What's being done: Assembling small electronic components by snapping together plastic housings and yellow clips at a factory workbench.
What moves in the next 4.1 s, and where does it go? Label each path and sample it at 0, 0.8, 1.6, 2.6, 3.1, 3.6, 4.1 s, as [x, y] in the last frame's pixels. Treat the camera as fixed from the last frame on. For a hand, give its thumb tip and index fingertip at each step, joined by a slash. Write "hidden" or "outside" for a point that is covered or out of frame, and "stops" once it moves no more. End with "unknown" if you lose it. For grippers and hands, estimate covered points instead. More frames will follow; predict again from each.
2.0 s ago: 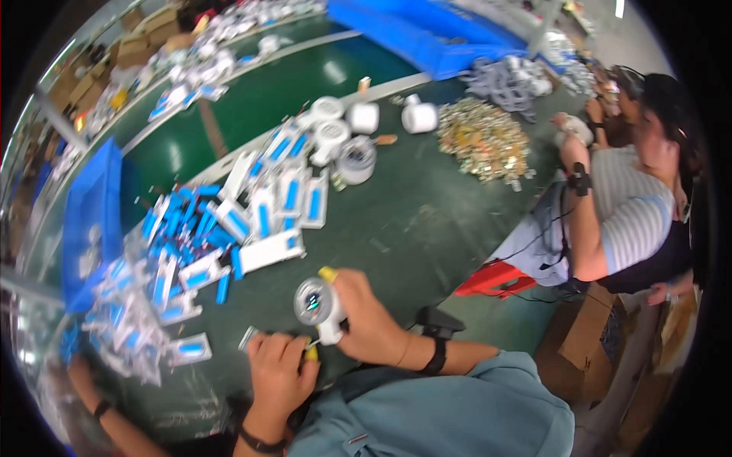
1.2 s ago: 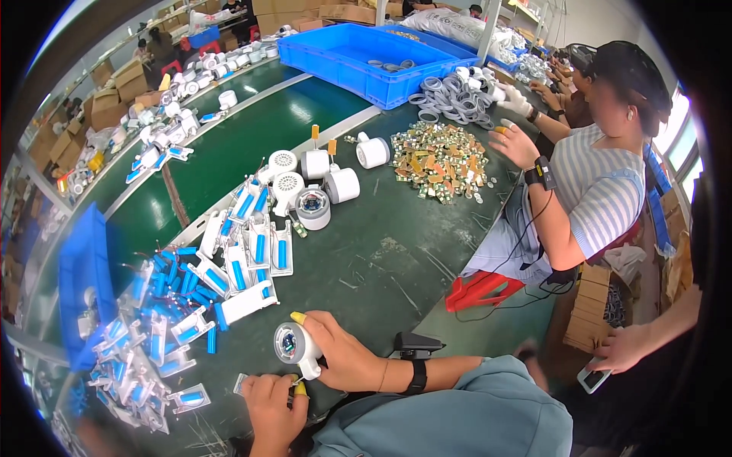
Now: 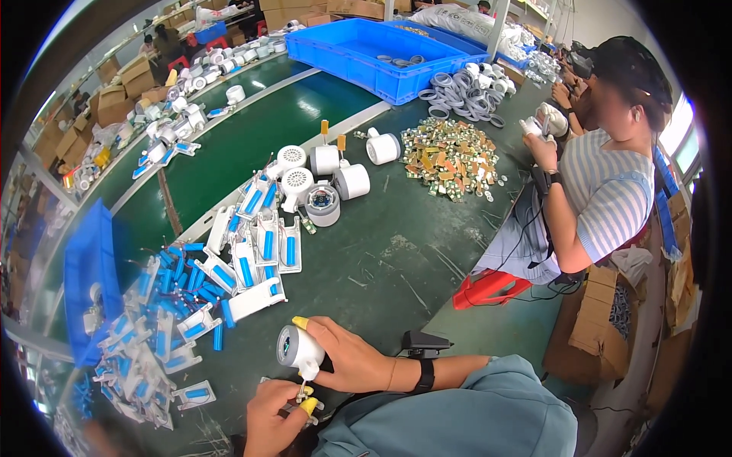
white round fan head with wired circuit board: [297, 346] [100, 405] [109, 425] stops
white holder with blue battery: [267, 383] [126, 417] [126, 437] stops
white round fan head with wired circuit board: [321, 205] [321, 205] [321, 205] [321, 205] [305, 343] [295, 349] [260, 356]
white holder with blue battery: [194, 395] [194, 395] [194, 395] [239, 395] [241, 395] [238, 391] [252, 390]
left hand: [305, 406]/[301, 391] [104, 413]/[106, 409] [190, 420]/[180, 411] [274, 422]/[271, 413] [268, 421]/[265, 412] [269, 417]/[265, 409] [294, 407]/[287, 394]
right hand: [310, 374]/[300, 321] [326, 370]/[300, 331] [322, 370]/[298, 343] [361, 306]/[350, 272] [357, 328]/[353, 309] [355, 348]/[351, 347] [315, 383]/[309, 387]

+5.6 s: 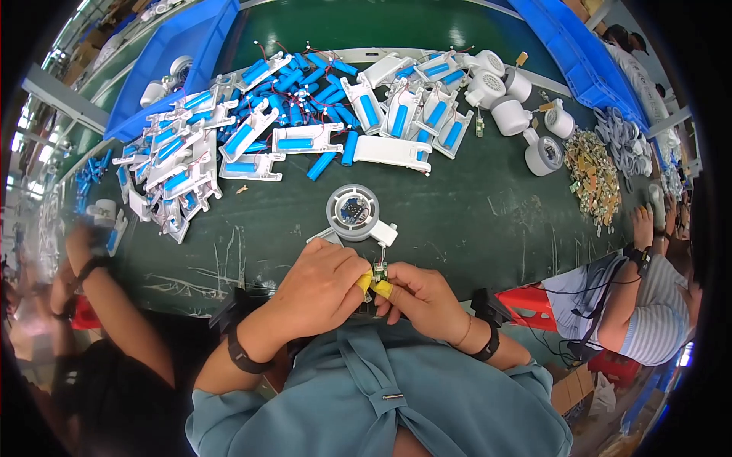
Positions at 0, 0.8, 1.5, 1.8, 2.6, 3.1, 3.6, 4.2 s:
white round fan head with wired circuit board: [353, 211] [350, 208] [350, 205] [351, 207] [340, 208] [333, 214] [315, 261] [55, 205]
white holder with blue battery: [324, 239] [316, 253] [322, 239] [323, 241] [281, 244] [234, 236] [247, 242] [133, 250]
left hand: [355, 285]/[364, 271] [354, 285]/[359, 270] [353, 282]/[359, 257] [358, 282]/[359, 262] [314, 285]/[312, 266] [311, 266]/[304, 235] [281, 286]/[292, 273] [79, 247]/[77, 221]
right hand: [382, 288]/[373, 287] [377, 274]/[369, 263] [370, 280]/[376, 272] [368, 284]/[371, 275] [361, 294]/[366, 286] [365, 287]/[367, 278] [377, 284]/[372, 273] [375, 281]/[373, 277]

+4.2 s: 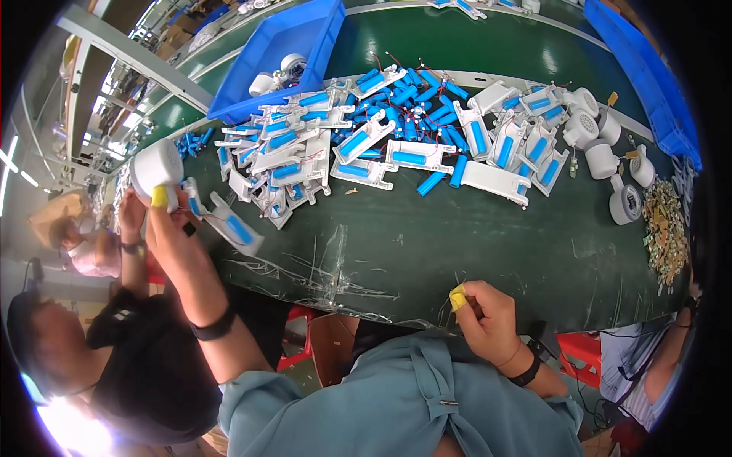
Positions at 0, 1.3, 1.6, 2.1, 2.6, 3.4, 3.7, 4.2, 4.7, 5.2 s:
white round fan head with wired circuit board: [157, 169] hidden [228, 205] stops
white round fan head with wired circuit board: [626, 205] [626, 205] [619, 198] [564, 241] [565, 243] [556, 255] [477, 226] [472, 230] [468, 236] [470, 223]
white holder with blue battery: hidden hidden [369, 275] [392, 274] [398, 266] [392, 268] [419, 277] [427, 274] [417, 281] [425, 258]
left hand: [177, 212]/[178, 188] [247, 213]/[246, 205] [352, 274]/[355, 271] [393, 299]/[408, 287] [406, 297]/[417, 285] [409, 293]/[420, 279] [422, 304]/[431, 288] [437, 307]/[447, 294] [426, 311]/[439, 309] [426, 291]/[436, 279]
right hand: [458, 300]/[458, 296] [546, 260]/[551, 247] [610, 202]/[632, 193] [560, 278]/[559, 251] [513, 290]/[520, 273] [523, 314]/[516, 316] [468, 294]/[458, 303] [464, 300]/[459, 317] [460, 308]/[456, 325] [451, 297]/[447, 301]

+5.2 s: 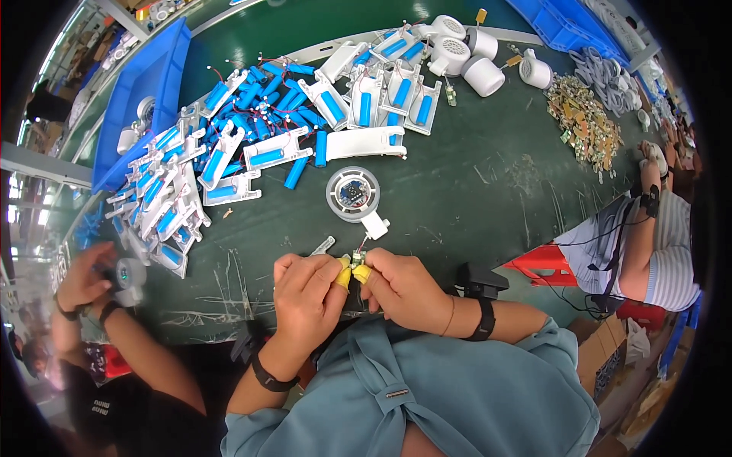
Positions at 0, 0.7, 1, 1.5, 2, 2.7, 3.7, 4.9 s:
white round fan head with wired circuit board: [353, 194] [357, 197] [359, 200] [359, 201] [359, 201] [359, 204] [353, 220] [189, 249]
white holder with blue battery: [320, 249] [340, 257] [340, 256] [346, 257] [346, 256] hidden hidden [164, 284]
left hand: [337, 280]/[339, 265] [348, 282]/[346, 268] [344, 281]/[345, 266] [353, 287]/[354, 273] [350, 287]/[353, 270] [353, 276]/[349, 260] [357, 290]/[349, 272] [108, 286]/[114, 266]
right hand: [366, 275]/[364, 281] [374, 275]/[366, 269] [373, 276]/[365, 269] [373, 274]/[369, 265] [373, 274]/[368, 264] [363, 285]/[366, 270] [345, 244]/[347, 187] [366, 255]/[367, 221]

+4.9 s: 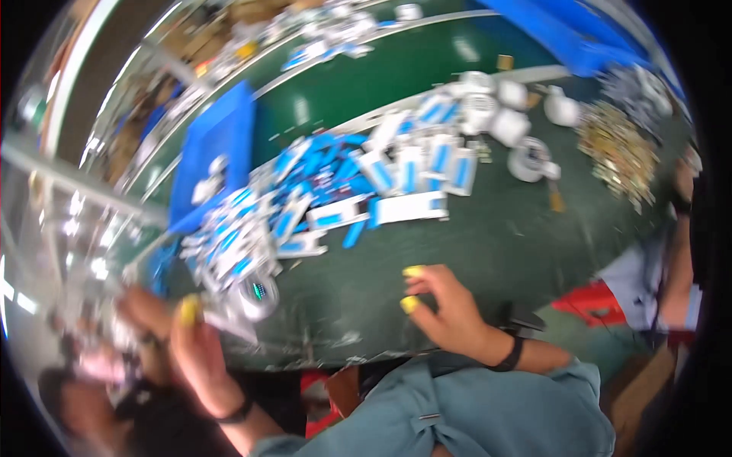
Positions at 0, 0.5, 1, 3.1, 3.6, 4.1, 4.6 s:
white round fan head with wired circuit board: [530, 160] [530, 160] [530, 160] [521, 156] [520, 156] [477, 231] [444, 250]
white holder with blue battery: hidden hidden hidden [342, 295] [348, 297] [360, 309] [389, 327]
left hand: [180, 317]/[187, 301] [170, 290]/[166, 287] [282, 214]/[272, 199] [340, 283]/[342, 272] [345, 283]/[347, 274] [354, 299]/[358, 290] [398, 325]/[403, 311]
right hand: [409, 306]/[410, 278] [416, 302]/[410, 278] [398, 298]/[398, 284] [550, 197]/[558, 195] [552, 189]/[539, 185] [449, 291]/[440, 295] [429, 317]/[421, 322]

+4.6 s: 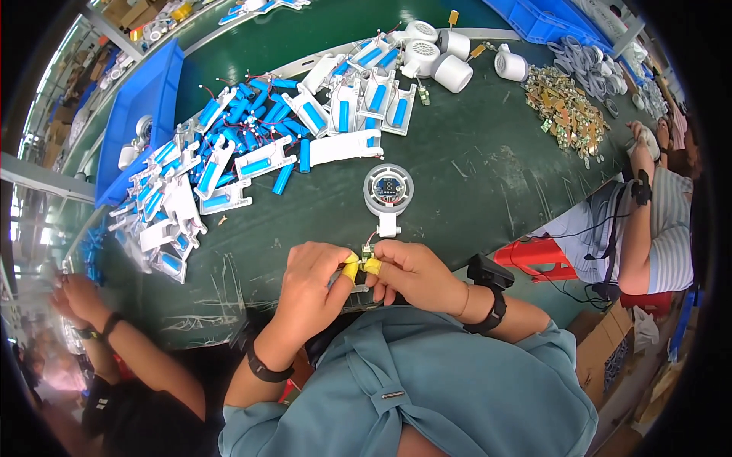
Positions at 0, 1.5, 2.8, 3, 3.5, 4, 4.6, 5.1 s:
white holder with blue battery: [332, 278] [308, 277] [296, 268] [296, 271] [293, 261] hidden hidden hidden
left hand: [342, 275]/[346, 258] [353, 289]/[355, 282] [348, 283]/[355, 265] [351, 281]/[356, 259] [354, 271]/[353, 250] [354, 271]/[354, 253] [343, 269]/[341, 251] [354, 261]/[342, 250]
right hand: [375, 264]/[367, 270] [381, 278]/[390, 292] [369, 267]/[375, 270] [369, 265]/[374, 266] [365, 274]/[371, 265] [359, 280]/[371, 268] [380, 245]/[384, 204] [344, 213]/[352, 169]

